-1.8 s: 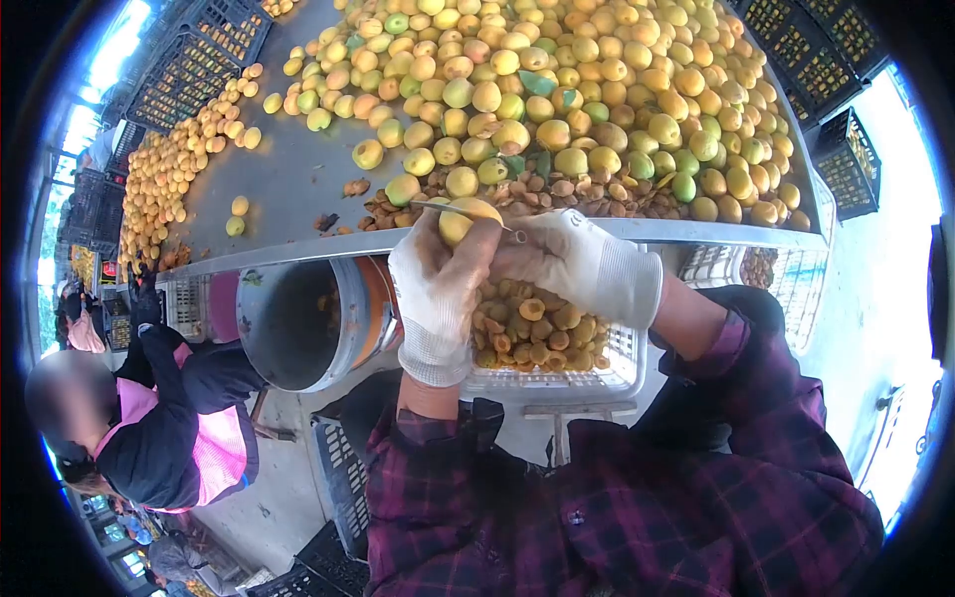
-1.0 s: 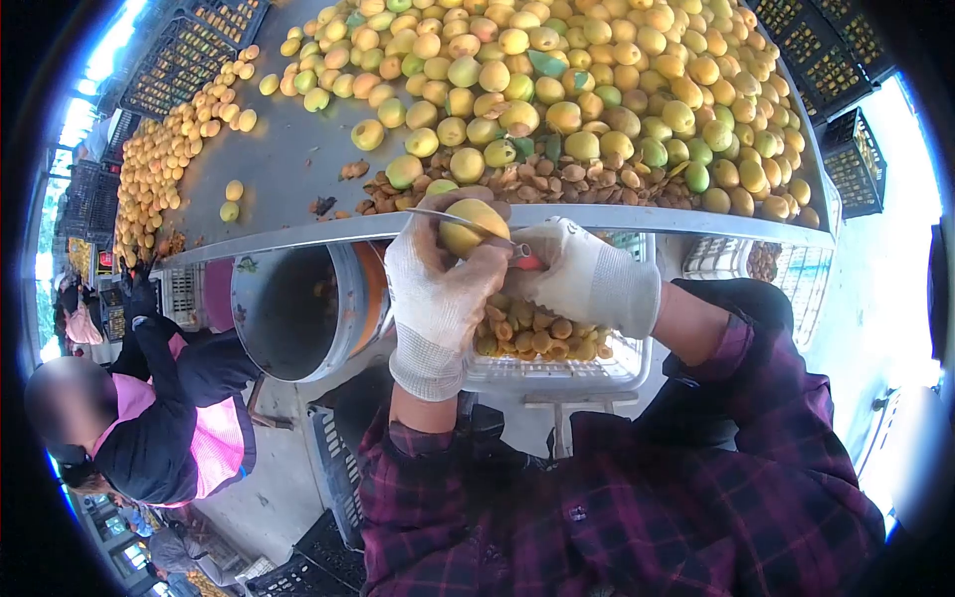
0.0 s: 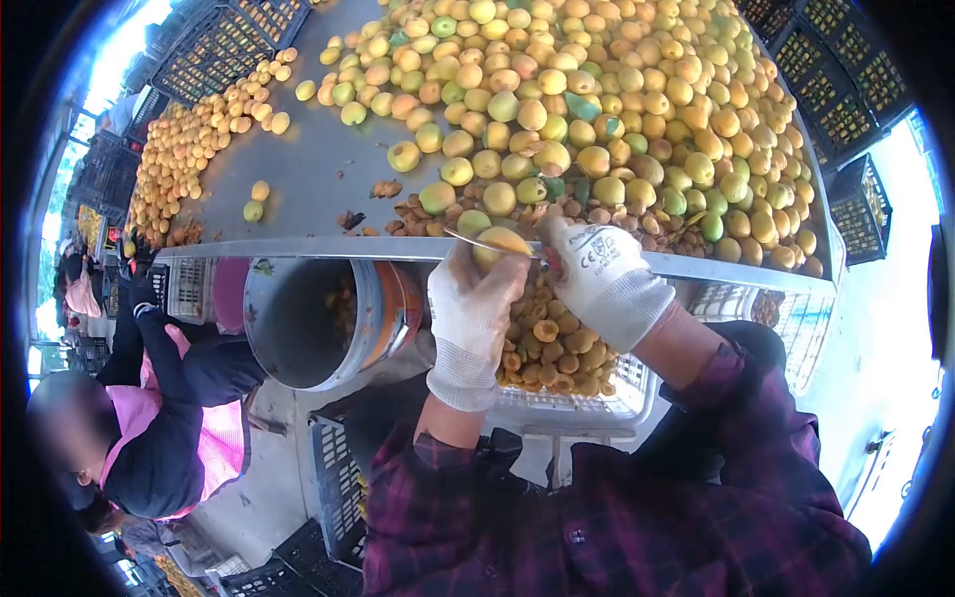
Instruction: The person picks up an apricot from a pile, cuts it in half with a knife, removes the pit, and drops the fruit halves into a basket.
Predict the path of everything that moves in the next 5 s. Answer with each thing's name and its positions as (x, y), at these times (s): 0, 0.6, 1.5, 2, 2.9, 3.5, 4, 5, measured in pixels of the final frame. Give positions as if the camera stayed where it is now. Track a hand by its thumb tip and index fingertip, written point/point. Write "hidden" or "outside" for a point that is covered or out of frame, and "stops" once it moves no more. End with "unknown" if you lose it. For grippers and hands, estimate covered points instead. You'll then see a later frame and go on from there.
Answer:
red-handled curved knife: (534, 255) (540, 276) (619, 157) (591, 143) (587, 216) (566, 262) (527, 251) (515, 242)
yellow apricot: (501, 251) (513, 263) (530, 277) (471, 262) (501, 217) (519, 231) (502, 224) (481, 219)
left hand: (518, 257)/(516, 242) (529, 280)/(520, 237) (542, 308)/(544, 233) (496, 266)/(487, 230) (489, 229)/(497, 197) (527, 250)/(503, 211) (491, 222)/(503, 220) (470, 204)/(480, 210)
right hand: (563, 263)/(549, 234) (539, 280)/(537, 266) (582, 180)/(588, 173) (560, 199)/(568, 172) (560, 236)/(576, 224) (533, 289)/(540, 288) (497, 274)/(519, 266) (512, 262)/(529, 243)

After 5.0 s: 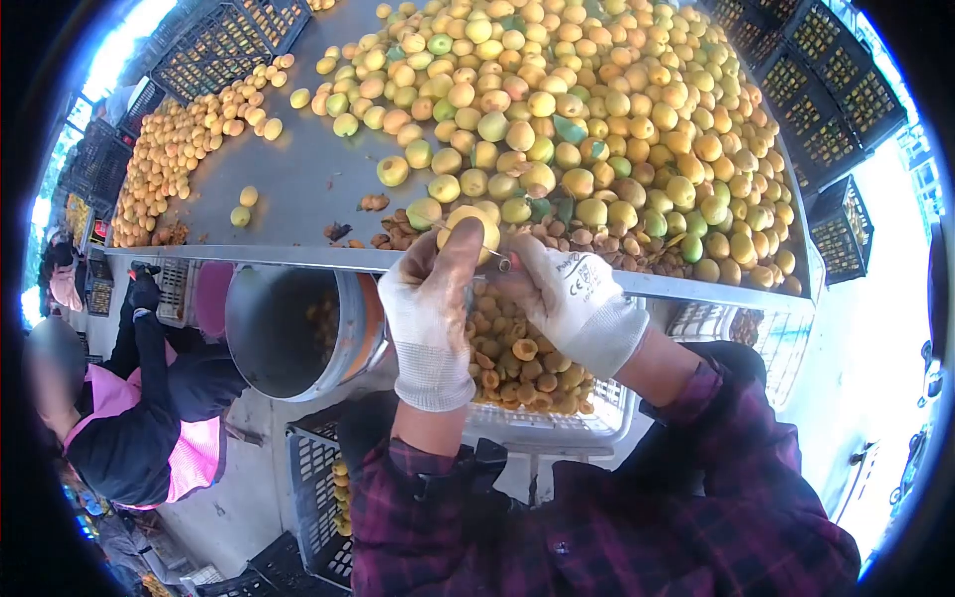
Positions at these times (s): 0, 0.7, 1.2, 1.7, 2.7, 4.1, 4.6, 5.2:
red-handled curved knife: (501, 258) (489, 280) (514, 238) (547, 184) (569, 213) (583, 145) (582, 134) (564, 155)
yellow apricot: (470, 234) (480, 244) (495, 263) (519, 227) (540, 253) (554, 200) (541, 200) (537, 218)
left hand: (461, 220)/(469, 226) (449, 244)/(463, 234) (485, 258)/(499, 264) (506, 287)/(502, 251) (513, 257)/(512, 229) (529, 214)/(532, 188) (544, 249)/(528, 188) (553, 263)/(534, 187)
right hand: (498, 278)/(515, 260) (509, 285)/(510, 339) (513, 279)/(515, 230) (538, 218)/(526, 238) (531, 269)/(525, 219) (551, 223)/(545, 201) (569, 170)/(540, 188) (545, 244)/(539, 187)

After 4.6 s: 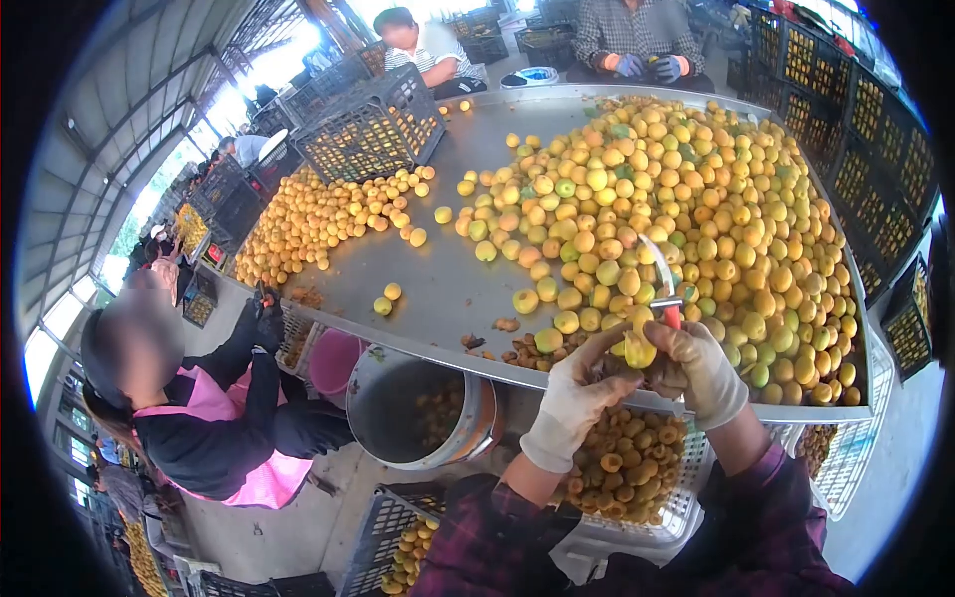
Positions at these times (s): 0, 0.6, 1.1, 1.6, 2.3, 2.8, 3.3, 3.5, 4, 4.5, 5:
red-handled curved knife: (667, 301) (656, 313) (653, 321) (645, 359) (624, 374) (603, 371) (598, 379) (606, 381) (613, 374) (612, 381) (646, 342)
yellow apricot: (637, 346) (634, 358) (606, 346) (605, 341) (605, 348) (595, 352) (590, 360) (591, 360) (597, 356) (593, 358) (615, 376)
left hand: (636, 380)/(630, 334) (641, 390)/(634, 334) (622, 368)/(604, 326) (611, 365)/(596, 325) (609, 361)/(591, 328) (596, 367)/(580, 337) (588, 378)/(583, 334) (598, 372)/(583, 333) (604, 372)/(585, 335) (599, 375)/(585, 339) (608, 389)/(603, 339)
right hand: (656, 329)/(637, 338) (637, 376)/(637, 337) (658, 329)/(645, 359) (641, 377)/(642, 379) (616, 388)/(627, 382) (602, 383)/(592, 415) (595, 390)/(591, 408) (603, 401)/(614, 381) (615, 389)/(625, 385) (602, 391)/(605, 399) (627, 377)/(630, 354)

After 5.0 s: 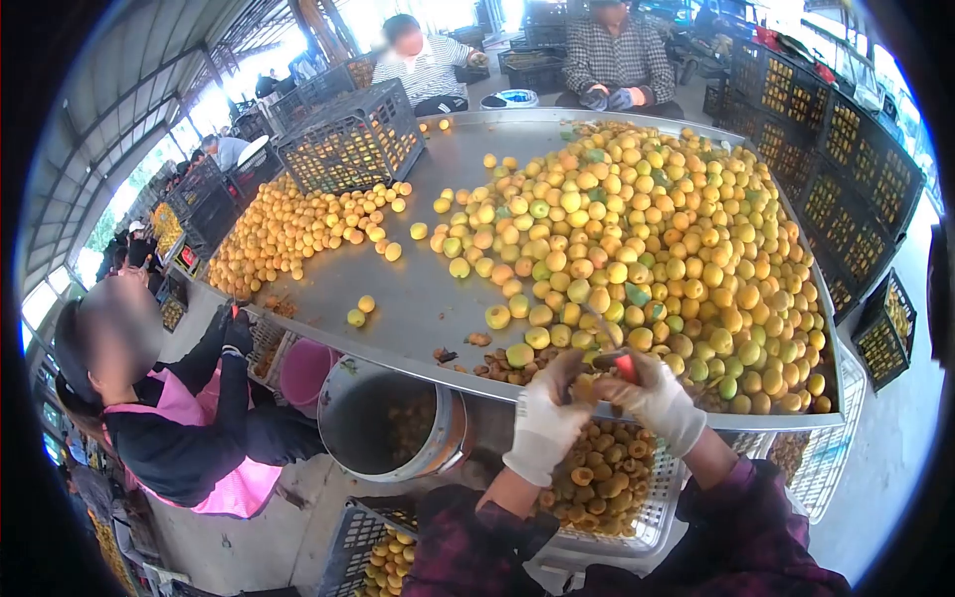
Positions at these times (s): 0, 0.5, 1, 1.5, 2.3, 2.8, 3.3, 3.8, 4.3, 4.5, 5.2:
red-handled curved knife: (616, 354) (626, 335) (621, 346) (636, 339) (582, 383) (591, 353) (576, 388) (608, 355) (595, 378) (629, 357) (644, 365)
yellow apricot: (586, 387) (599, 368) (604, 376) (606, 369) (581, 387) (583, 382) (587, 386) (593, 390) (598, 415) (627, 394) (642, 403)
left hand: (580, 399)/(575, 352) (598, 389)/(597, 350) (590, 379)/(595, 363) (577, 375)/(590, 363) (560, 374)/(572, 365) (565, 380)/(563, 364) (558, 376)/(568, 369) (569, 363)/(576, 369) (577, 372)/(579, 370) (609, 384)/(607, 368) (622, 405)/(629, 385)
right hand: (599, 386)/(601, 365) (600, 376)/(604, 349) (595, 390)/(610, 355) (593, 382)/(605, 359) (572, 402)/(589, 379) (572, 397)/(593, 369) (576, 413)/(595, 383) (579, 403)/(594, 377) (594, 424)/(603, 394) (619, 406)/(629, 379) (633, 413)/(635, 398)

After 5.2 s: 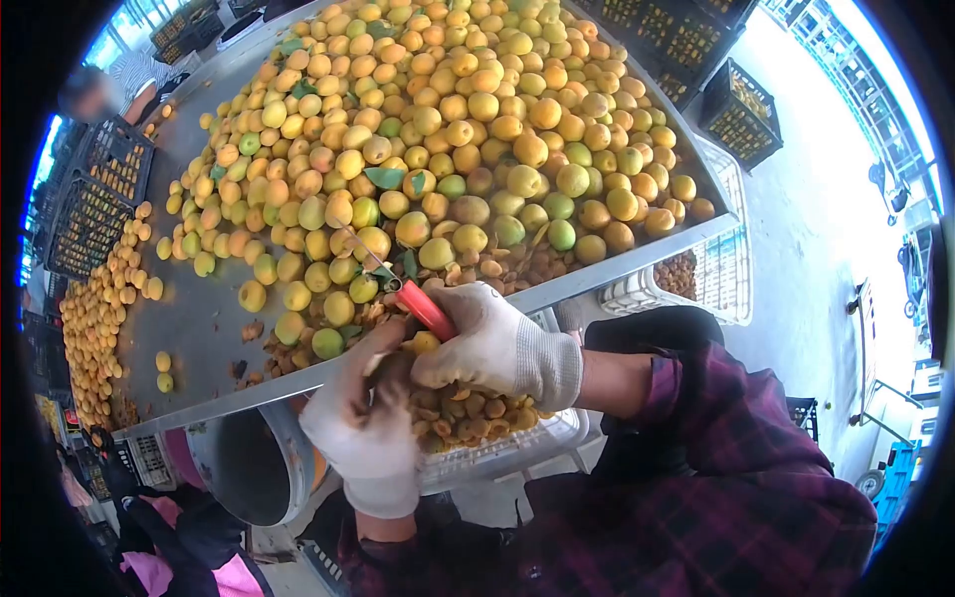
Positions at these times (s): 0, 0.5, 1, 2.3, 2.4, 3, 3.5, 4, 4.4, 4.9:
red-handled curved knife: (398, 288) (511, 165) (621, 142) (413, 338) (411, 337) (380, 360) (339, 371) (326, 380) (302, 394) (298, 414)
yellow-orange apricot: hidden hidden (601, 188) (324, 350) (325, 351) (312, 357) (282, 364) (278, 372) (270, 377) (282, 373)
left hand: (394, 363)/(386, 335) (306, 336)/(287, 310) (373, 340)/(347, 306) (320, 365)/(321, 312) (319, 364)/(321, 315) (299, 368)/(311, 322) (250, 378)/(290, 330) (242, 374)/(281, 340) (237, 384)/(275, 355) (253, 378)/(288, 353)
right hand: (412, 371)/(415, 335) (523, 244)/(545, 201) (600, 184)/(606, 179) (426, 347)/(437, 359) (424, 345)/(437, 358) (381, 376)/(405, 381) (336, 399)/(349, 384) (324, 406)/(330, 379) (306, 411)/(319, 425) (311, 403)/(351, 465)

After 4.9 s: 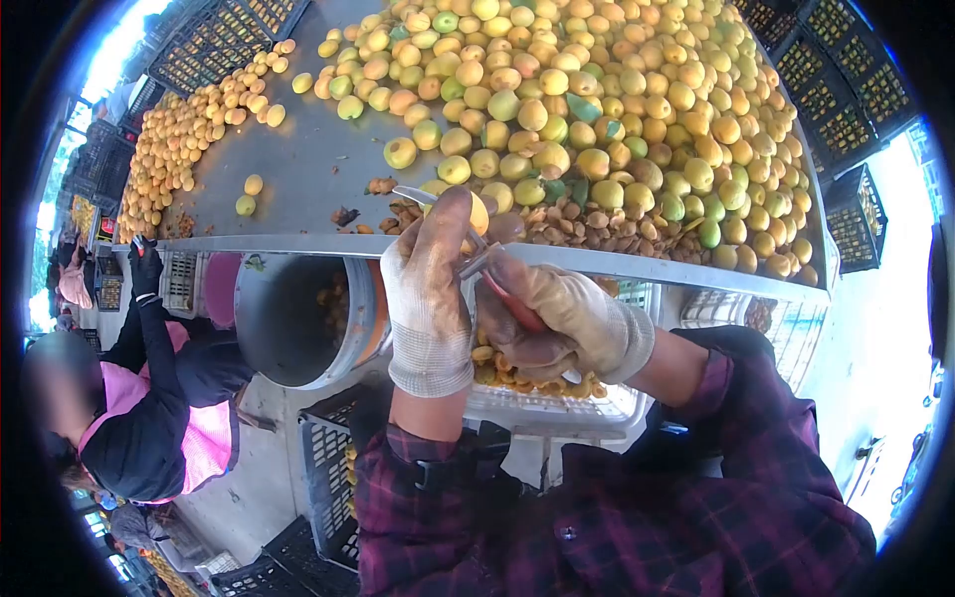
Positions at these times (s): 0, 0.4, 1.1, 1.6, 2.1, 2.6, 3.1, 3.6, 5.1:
red-handled curved knife: (480, 261) (581, 204) (575, 210) (568, 269) (529, 270) (475, 262) (533, 189) (615, 136) (734, 181)
yellow-orange apricot: (464, 218) (448, 217) (482, 231) (473, 230) (487, 234) (457, 231) (527, 242) (534, 279) (589, 245)
left hand: (440, 206)/(471, 205) (424, 197)/(459, 190) (445, 199)/(500, 205) (420, 199)/(492, 207) (421, 198)/(507, 215) (421, 196)/(474, 205) (515, 223)/(519, 210) (553, 262)/(552, 199) (592, 277)/(587, 217)
right hand: (512, 253)/(505, 339) (548, 273)/(550, 242) (570, 237)/(564, 233) (568, 296)/(557, 264) (520, 291)/(523, 280) (487, 271)/(480, 314) (521, 266)/(520, 235) (639, 183)/(581, 195) (710, 165)/(623, 192)

